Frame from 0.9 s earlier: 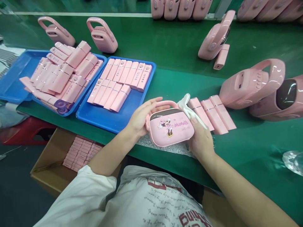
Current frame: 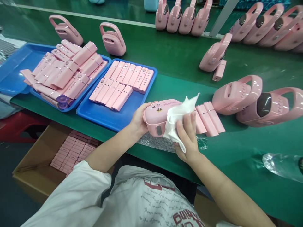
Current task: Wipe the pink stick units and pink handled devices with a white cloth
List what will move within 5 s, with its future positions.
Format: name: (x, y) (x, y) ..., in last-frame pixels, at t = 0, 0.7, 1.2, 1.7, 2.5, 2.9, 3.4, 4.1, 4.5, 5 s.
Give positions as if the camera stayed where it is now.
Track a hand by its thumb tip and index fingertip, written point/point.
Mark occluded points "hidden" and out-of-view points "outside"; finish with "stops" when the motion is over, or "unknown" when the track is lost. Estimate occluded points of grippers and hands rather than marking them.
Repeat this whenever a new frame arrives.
pink handled speaker: (162, 117) (164, 125) (171, 123) (168, 122) (161, 132) (163, 132) (162, 128) (165, 127) (164, 122) (161, 124)
white cloth: (179, 119) (185, 109) (182, 108) (185, 107) (207, 144) (182, 153) (180, 152) (180, 148) (174, 139) (180, 148)
left hand: (155, 103)/(165, 103) (156, 101)/(161, 98) (167, 133)/(183, 123) (167, 133)/(174, 112) (156, 151)/(156, 113) (159, 148)/(159, 121) (157, 144)/(157, 117) (159, 139)/(161, 117) (159, 135)/(162, 113) (154, 138)/(156, 113)
right hand: (174, 142)/(178, 125) (191, 118)/(170, 114) (184, 118)/(173, 114) (186, 118)/(176, 115) (162, 147)/(165, 117) (161, 147)/(165, 119) (161, 142)/(167, 115) (162, 141)/(166, 116) (160, 134)/(165, 112) (159, 139)/(167, 109)

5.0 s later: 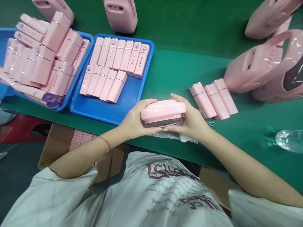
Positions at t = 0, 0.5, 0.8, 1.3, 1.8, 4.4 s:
pink handled speaker: (163, 113) (165, 122) (165, 122) (162, 119) (161, 111) outside
pink handled speaker: (122, 15) (122, 15) (122, 15) (122, 15) (122, 15) outside
white cloth: (187, 138) (189, 145) (189, 147) (188, 145) (193, 139) (195, 59)
left hand: (158, 129)/(157, 101) (160, 138)/(163, 113) (160, 137)/(161, 112) (161, 131)/(156, 109) (163, 128)/(158, 101) outside
right hand: (163, 131)/(169, 95) (168, 135)/(172, 102) (167, 137)/(172, 103) (167, 136)/(168, 103) (169, 124)/(176, 99) (208, 39)/(202, 46)

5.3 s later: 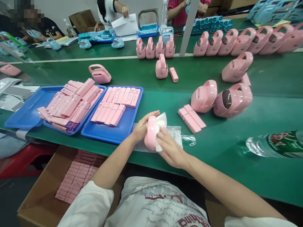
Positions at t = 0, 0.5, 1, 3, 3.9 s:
pink handled speaker: (151, 133) (157, 132) (157, 126) (167, 121) (165, 125)
white cloth: (161, 126) (167, 122) (173, 116) (182, 114) (193, 119)
left hand: (155, 120)/(159, 112) (148, 118)/(154, 114) (157, 144)/(162, 109) (155, 126)/(163, 108) (147, 126)/(158, 111)
right hand: (159, 145)/(150, 131) (166, 131)/(160, 121) (178, 128)/(167, 117) (183, 134)/(181, 115) (173, 146)/(183, 117)

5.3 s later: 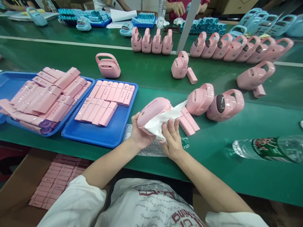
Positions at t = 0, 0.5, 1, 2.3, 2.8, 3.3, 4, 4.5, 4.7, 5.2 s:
pink handled speaker: (154, 115) (160, 117) (155, 107) (143, 65) stops
pink handled speaker: (109, 66) (109, 66) (109, 66) (111, 63) (112, 63) (145, 117) (153, 121) (144, 118) (147, 121) (155, 123)
white cloth: (166, 121) (185, 131) (184, 143) (165, 123) (151, 96) (168, 112) (162, 112) (153, 118) (158, 117) (168, 116)
pink stick unit: (186, 124) (186, 124) (184, 124) (160, 104) (150, 75) stops
left hand: (140, 111)/(159, 113) (159, 123)/(153, 107) (158, 116)/(154, 104) (130, 57)/(126, 50) (112, 55)/(116, 55) (150, 102)/(152, 108) (149, 109)/(152, 104) (137, 106)/(147, 105) (141, 110)/(147, 105) (152, 125)/(154, 111)
right hand: (158, 143)/(165, 128) (194, 112)/(180, 120) (182, 132)/(184, 131) (161, 111)/(163, 111) (148, 83)/(149, 85) (172, 100)/(167, 101) (157, 121)/(152, 109) (152, 129)/(148, 114) (154, 128)/(150, 113) (165, 117)/(158, 118)

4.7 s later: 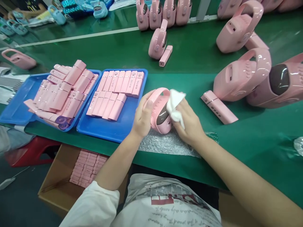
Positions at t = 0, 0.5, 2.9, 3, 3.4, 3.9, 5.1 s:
pink handled speaker: (160, 112) (171, 114) (163, 122) (166, 119) (179, 119) (165, 121) (122, 39)
white cloth: (175, 106) (189, 105) (192, 112) (194, 112) (193, 97) (197, 94) (201, 126)
pink stick unit: (219, 107) (219, 107) (219, 107) (219, 107) (219, 107) (219, 107) (190, 100)
left hand: (151, 98)/(160, 91) (168, 118)/(170, 98) unknown
right hand: (170, 121)/(164, 101) (185, 106)/(175, 107) (196, 122)/(175, 103) (199, 120)/(177, 102) (205, 99)/(189, 100) (201, 106)/(189, 100) (195, 111)/(196, 110)

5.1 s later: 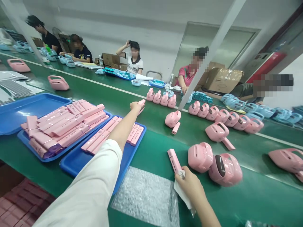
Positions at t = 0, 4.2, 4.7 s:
pink handled speaker: (139, 107) (147, 118) (147, 118)
pink stick unit: (175, 162) (158, 127) (158, 127)
left hand: (142, 100)/(141, 101) (180, 176)/(181, 164) (176, 178)/(183, 165)

